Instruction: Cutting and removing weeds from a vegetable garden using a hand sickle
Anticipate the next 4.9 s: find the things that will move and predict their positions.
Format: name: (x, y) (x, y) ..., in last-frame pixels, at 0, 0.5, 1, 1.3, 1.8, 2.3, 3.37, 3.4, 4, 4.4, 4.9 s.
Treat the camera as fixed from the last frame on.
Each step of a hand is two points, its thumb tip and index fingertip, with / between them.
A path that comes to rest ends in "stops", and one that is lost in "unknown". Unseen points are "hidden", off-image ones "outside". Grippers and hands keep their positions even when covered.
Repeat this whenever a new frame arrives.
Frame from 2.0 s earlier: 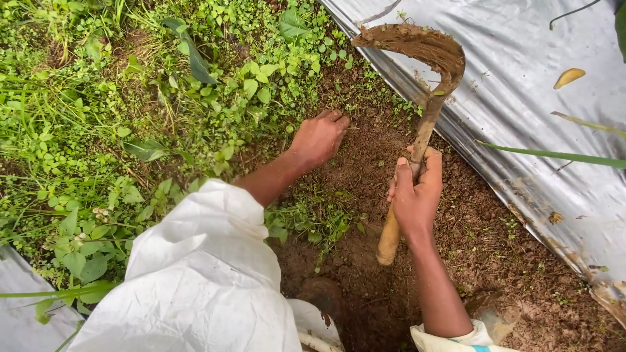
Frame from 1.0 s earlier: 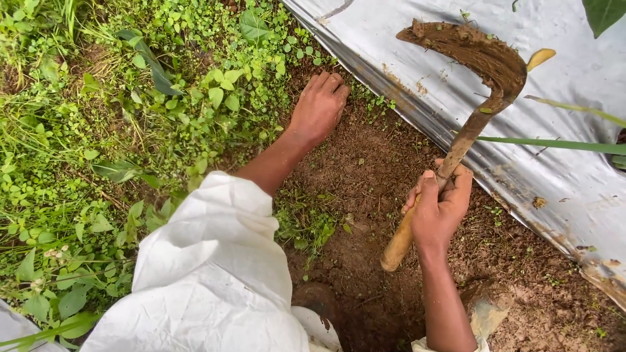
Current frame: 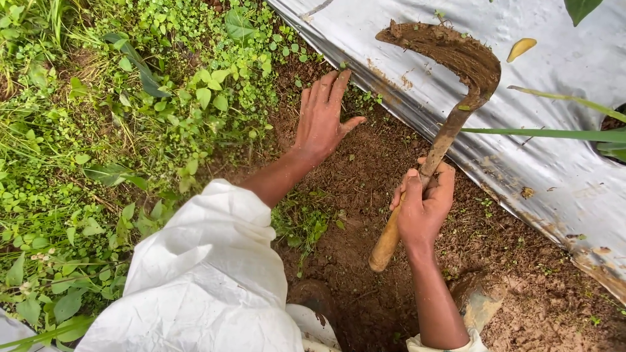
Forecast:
muddy sickle with wooden handle: (449, 131) (435, 135) (442, 134) (443, 134) (442, 134) (440, 133) (484, 130) (486, 131) (481, 128) (473, 129) (467, 127)
left hand: (364, 117)/(346, 72) (361, 103)/(365, 98) (336, 90)/(340, 80) (313, 85)/(316, 70) (322, 95)/(325, 84) (320, 108)/(326, 107) (349, 137)/(357, 112) (350, 132)/(358, 105) (349, 116)/(355, 113) (321, 107)/(324, 103) (310, 101)/(317, 97)
right hand: (413, 177)/(422, 160) (404, 180)/(410, 162) (408, 177)/(414, 166) (410, 177)/(416, 168) (408, 179)/(414, 163) (405, 179)/(412, 164) (453, 168)/(456, 153) (454, 170)/(457, 154) (448, 174)/(451, 155) (443, 174)/(445, 156) (440, 174)/(440, 157)

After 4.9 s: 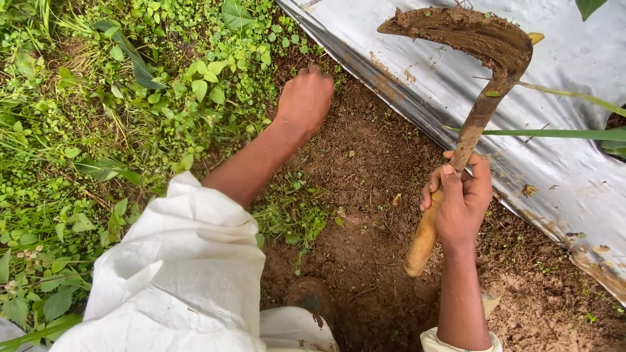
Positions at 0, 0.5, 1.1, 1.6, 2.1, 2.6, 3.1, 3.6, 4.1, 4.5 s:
muddy sickle with wooden handle: (475, 123) (453, 118) (447, 122) (472, 123) (471, 126) (462, 125) (471, 127) (467, 129) (470, 131) (472, 132)
left hand: (313, 95)/(320, 91) (305, 136)/(310, 135) (316, 138)/(319, 114) (307, 101)/(315, 86) (309, 124)/(319, 118) (317, 177)/(311, 176) (300, 140)/(318, 130) (301, 155)/(310, 156) (329, 186)/(301, 178) (321, 136)/(325, 114)
right hand: (447, 171)/(447, 154) (428, 164)/(427, 148) (425, 167)/(422, 150) (446, 162)/(444, 158) (445, 163)/(445, 161) (437, 166)/(436, 161) (446, 167)/(445, 162) (442, 169)/(441, 164) (445, 166)/(445, 163) (445, 170)/(445, 167)

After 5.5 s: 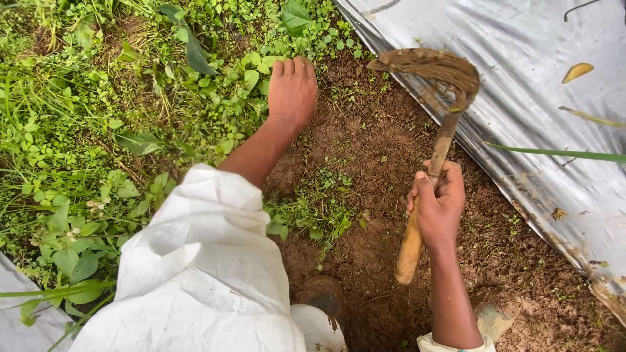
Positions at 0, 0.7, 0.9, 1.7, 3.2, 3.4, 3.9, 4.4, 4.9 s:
muddy sickle with wooden handle: (444, 137) (406, 108) (383, 119) (403, 80) (407, 105) (393, 127) (404, 132) (395, 153) (429, 193)
left hand: (303, 87)/(302, 60) (304, 88)/(302, 76) (304, 89)/(303, 77) (306, 88)/(304, 87) (309, 121)/(312, 113) (311, 123)/(313, 114) (316, 138)/(325, 126) (327, 157)/(336, 151) (357, 208)/(372, 185)
right hand: (421, 174)/(426, 169) (388, 143)/(390, 137) (375, 151)/(378, 146) (387, 125)/(392, 105) (398, 142)/(403, 120) (391, 162)/(395, 140) (406, 172)/(410, 150) (402, 184)/(404, 167) (435, 223)/(438, 192)

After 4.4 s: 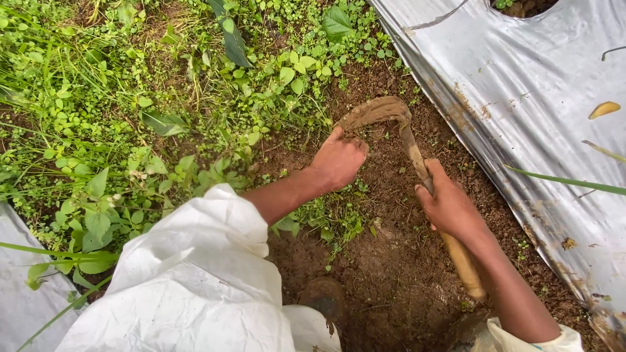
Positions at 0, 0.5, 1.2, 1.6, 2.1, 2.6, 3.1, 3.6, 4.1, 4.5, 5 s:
muddy sickle with wooden handle: (419, 162) (446, 205) (546, 150) (593, 135) (592, 129) (592, 130) (591, 130) (591, 129) (591, 132) (592, 129) (565, 137)
left hand: (350, 159)/(359, 154) (372, 212)/(388, 192) (377, 202)/(376, 192) (371, 116)/(382, 99) (358, 109)/(373, 98) (376, 113)/(393, 94) (381, 107)/(384, 100) (365, 79)/(372, 73) (372, 204)/(358, 193) (380, 183)/(377, 159) (335, 135)/(328, 103)
right hand: (422, 193)/(425, 177) (450, 235)/(454, 205) (533, 186)/(538, 171) (571, 166)/(582, 162) (568, 161)/(583, 160) (566, 161)/(580, 162) (565, 160)/(575, 157) (566, 159)/(574, 157) (566, 162)/(574, 158) (565, 161)/(575, 160) (536, 174)/(542, 168)

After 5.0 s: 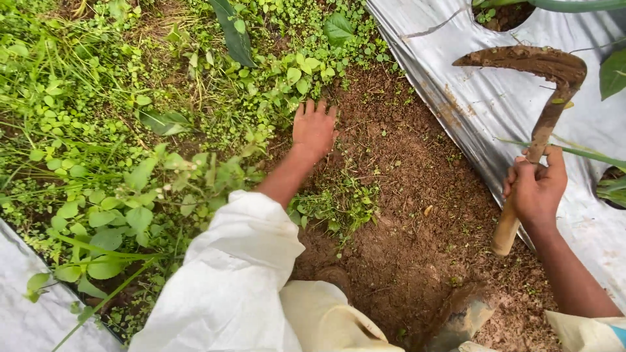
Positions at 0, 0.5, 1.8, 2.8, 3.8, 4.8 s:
muddy sickle with wooden handle: (542, 132) (525, 55) (420, 115) (407, 124) (366, 135) (360, 138)
left hand: (341, 135)/(333, 106) (316, 131)/(319, 107) (315, 133)/(325, 125) (338, 176)/(337, 172) (342, 189)/(334, 173) (341, 190)/(334, 170)
right hand: (520, 162)/(525, 157) (531, 94)/(534, 79) (417, 150)/(412, 137) (407, 150)/(402, 140) (374, 152)/(367, 146) (369, 151)/(362, 147)

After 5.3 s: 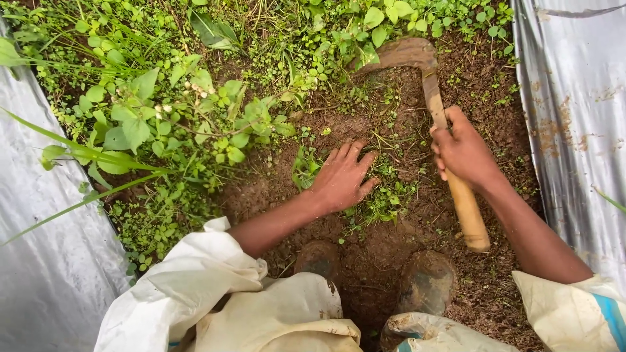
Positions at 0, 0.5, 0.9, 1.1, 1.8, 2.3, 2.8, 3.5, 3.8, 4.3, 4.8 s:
muddy sickle with wooden handle: (438, 115) (427, 137) (455, 159) (467, 138) (453, 134) (460, 172) (532, 138) (522, 126) (498, 136) (517, 126) (517, 122)
left hand: (372, 180)/(373, 156) (373, 179)/(372, 157) (380, 181)/(381, 151) (378, 181)/(375, 153) (377, 185)/(375, 158) (389, 195)/(389, 158) (392, 196)/(388, 160) (366, 110)/(388, 78) (359, 100)/(371, 94) (361, 104)/(368, 104) (359, 109)/(365, 110)
right hand: (437, 131)/(431, 123) (433, 158)/(424, 150) (463, 181)/(464, 157) (472, 160)/(467, 157) (452, 155)/(448, 151) (471, 198)/(473, 170) (518, 160)/(524, 155) (512, 155)/(516, 139) (496, 162)/(496, 145) (505, 157)/(509, 141) (496, 156)/(501, 142)

